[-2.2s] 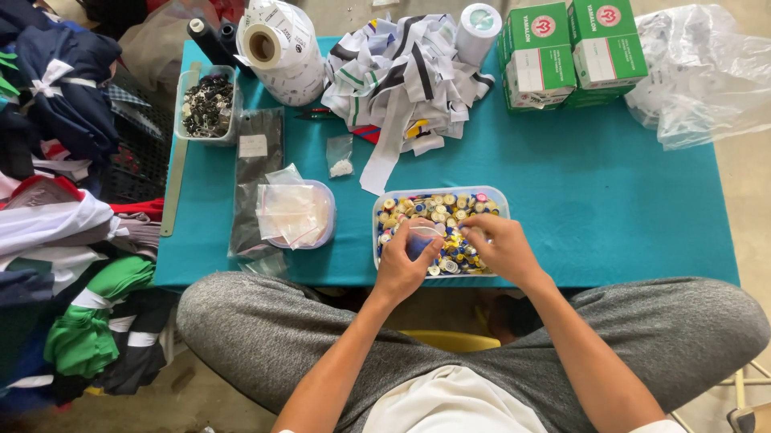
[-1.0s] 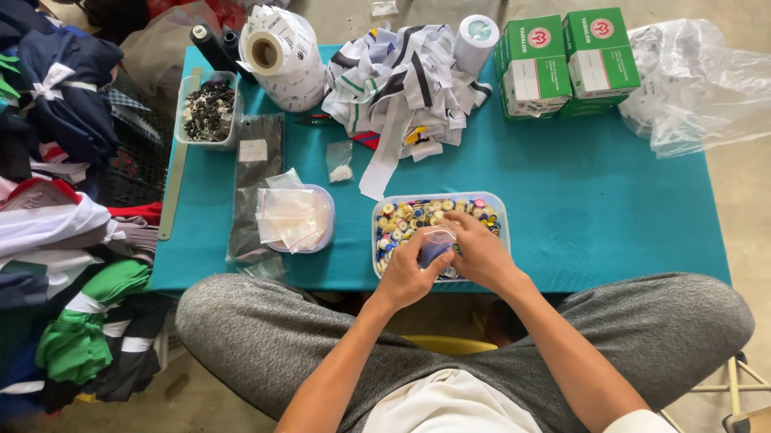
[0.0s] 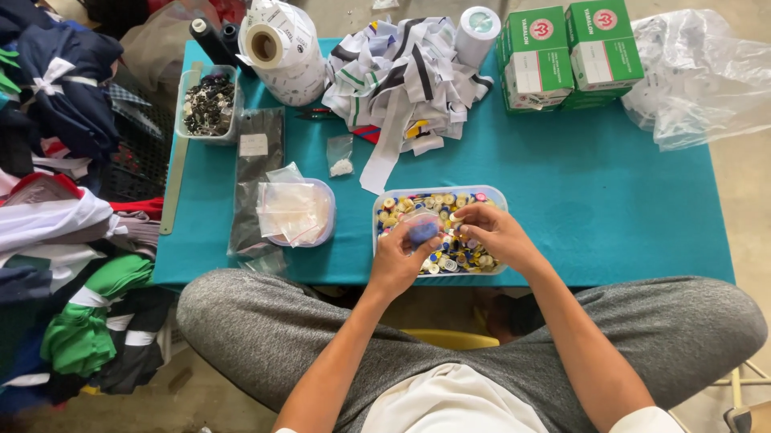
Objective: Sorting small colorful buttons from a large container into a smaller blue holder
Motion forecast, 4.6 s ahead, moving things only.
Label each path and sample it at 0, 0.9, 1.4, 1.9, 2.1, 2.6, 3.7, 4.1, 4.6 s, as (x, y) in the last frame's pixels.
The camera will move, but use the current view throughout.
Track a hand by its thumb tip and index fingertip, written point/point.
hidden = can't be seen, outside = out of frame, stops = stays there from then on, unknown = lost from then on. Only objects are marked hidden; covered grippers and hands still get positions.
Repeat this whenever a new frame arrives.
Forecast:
small clear zip bag of blue buttons: (422, 230) (424, 241) (437, 247) (441, 249) (438, 249) (441, 246) (434, 244) stops
left hand: (444, 238)/(435, 223) (450, 244)/(439, 228) (453, 248)/(450, 237) (457, 258)/(454, 239) (457, 265)/(454, 234) (458, 265)/(447, 242) (449, 253)/(446, 240) (452, 255)/(437, 255) (452, 250)/(444, 254)
right hand: (462, 230)/(454, 211) (466, 226)/(461, 218) (452, 235)/(451, 227) (453, 244)/(445, 232) stops

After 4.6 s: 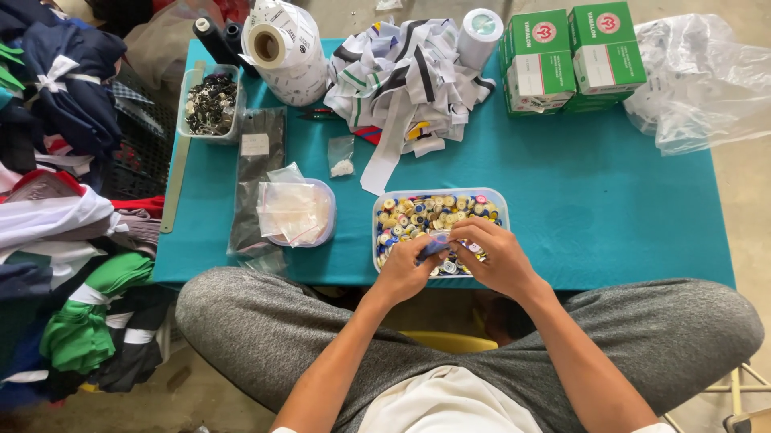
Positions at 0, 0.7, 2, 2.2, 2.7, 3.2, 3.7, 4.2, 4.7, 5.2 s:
left hand: (451, 252)/(443, 256) (458, 260)/(439, 250) (450, 252)/(439, 235) (449, 250)/(438, 235) (450, 252)/(439, 238) (449, 252)/(440, 237) (450, 250)/(438, 237) (453, 250)/(438, 236) (458, 256)/(447, 240) (450, 259)/(446, 241)
right hand: (453, 243)/(447, 240) (449, 247)/(443, 244) (459, 213)/(451, 208) (462, 209)/(452, 207) (456, 227)/(452, 215) (457, 228)/(456, 222) (459, 224)/(456, 210) (461, 226)/(456, 210) (447, 240)/(442, 234) (448, 245)/(444, 239)

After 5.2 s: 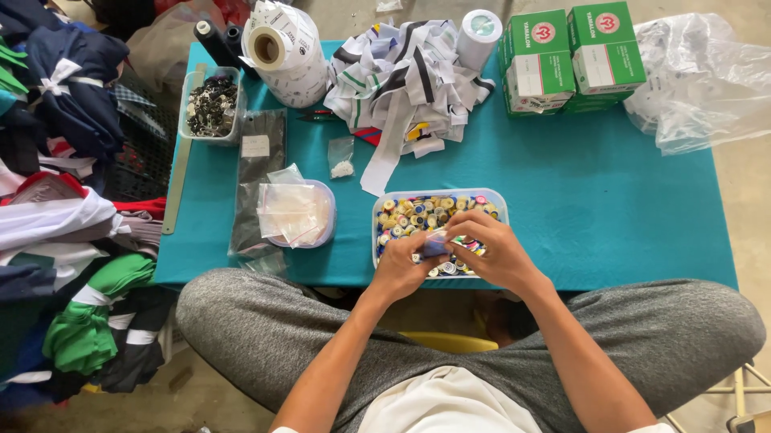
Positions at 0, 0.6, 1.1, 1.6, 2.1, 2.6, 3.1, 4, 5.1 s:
left hand: (450, 259)/(445, 241) (450, 250)/(446, 246) (447, 254)/(445, 250) (458, 267)/(446, 253) (454, 266)/(448, 250) (447, 260)/(434, 259) (449, 257)/(435, 258) (458, 265)/(447, 260) (449, 244)/(428, 237)
right hand: (448, 245)/(443, 239) (448, 244)/(441, 240) (448, 244)/(442, 241) (451, 236)/(446, 234) (451, 235)/(445, 233) (448, 240)/(441, 238) (450, 237)/(443, 235) (450, 239)/(444, 238) (445, 240)/(439, 223)

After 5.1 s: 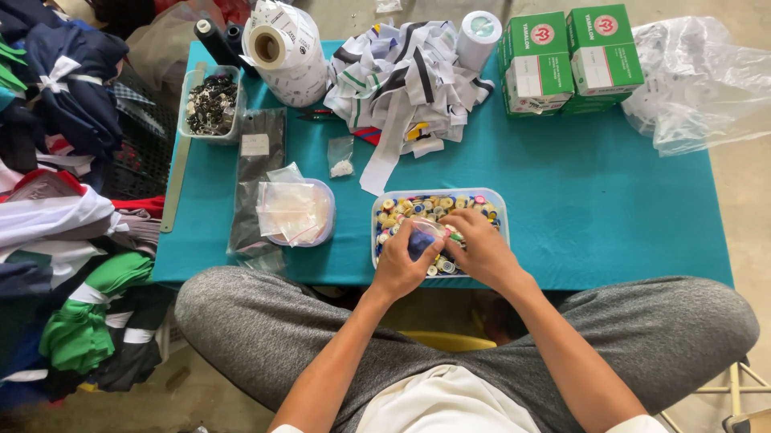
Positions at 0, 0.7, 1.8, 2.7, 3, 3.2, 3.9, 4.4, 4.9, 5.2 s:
small clear zip bag of blue buttons: (423, 239) (421, 240) (418, 239) (435, 250) (434, 246) (429, 235) (429, 235) (428, 238) (417, 238) (419, 239)
left hand: (450, 242)/(429, 235) (445, 240)/(429, 231) (440, 238)/(428, 226) (452, 255)/(447, 235) (454, 256)/(444, 229) (439, 249)/(433, 223) (443, 245)/(432, 231) (446, 244)/(434, 234) (445, 245)/(428, 217) (446, 246)/(427, 239)
right hand: (446, 238)/(440, 222) (452, 231)/(449, 215) (461, 244)/(446, 239) (451, 241)/(450, 231) (460, 225)/(454, 218) (451, 245)/(444, 231) (449, 237)/(446, 230) (463, 232)/(456, 221) (457, 224)/(451, 210) (460, 218)/(454, 206)

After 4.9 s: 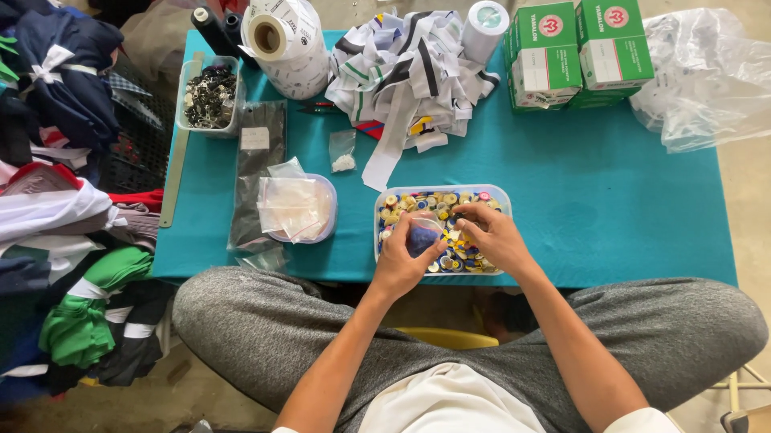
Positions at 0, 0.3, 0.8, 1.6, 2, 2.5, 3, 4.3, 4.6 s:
small clear zip bag of blue buttons: (422, 236) (424, 237) (420, 232) (423, 236) (424, 236) (425, 237) (426, 238) (435, 252) (437, 252)
left hand: (450, 243)/(432, 214) (451, 244)/(432, 236) (438, 233)/(425, 228) (444, 238)/(431, 231) (443, 239)/(431, 232) (446, 239)/(433, 236) (446, 242)/(435, 233) (458, 260)/(448, 235) (459, 259)/(449, 236)
right hand: (461, 220)/(455, 206) (465, 215)/(458, 203) (476, 208)/(463, 200) (468, 228)/(457, 203) (467, 226)/(455, 216) (463, 223)/(453, 210) (464, 228)/(453, 214) (448, 245)/(445, 237) (450, 240)/(446, 233)

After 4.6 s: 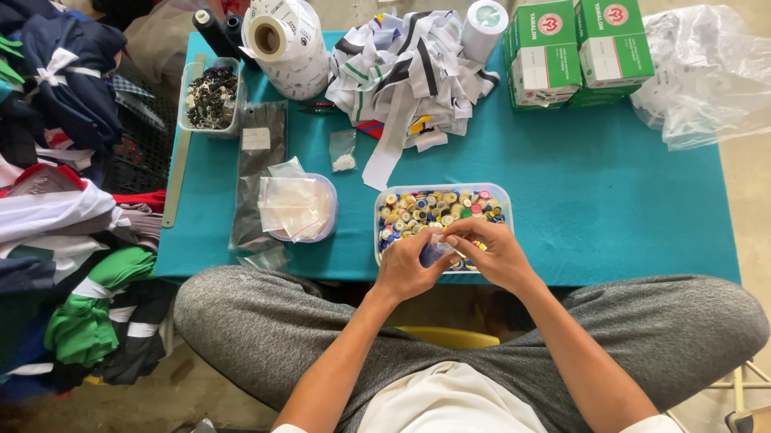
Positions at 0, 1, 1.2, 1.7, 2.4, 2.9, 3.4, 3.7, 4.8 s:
small clear zip bag of blue buttons: (436, 250) (435, 239) (436, 241) (432, 238) (430, 240) (436, 238) (437, 241) (436, 239) (424, 234)
left hand: (458, 257)/(447, 234) (453, 250)/(444, 239) (456, 252)/(441, 244) (454, 245)/(445, 242) (449, 244)/(446, 236) (447, 250)/(442, 239) (453, 254)/(443, 245) (449, 241)/(447, 240) (444, 236)/(438, 228)

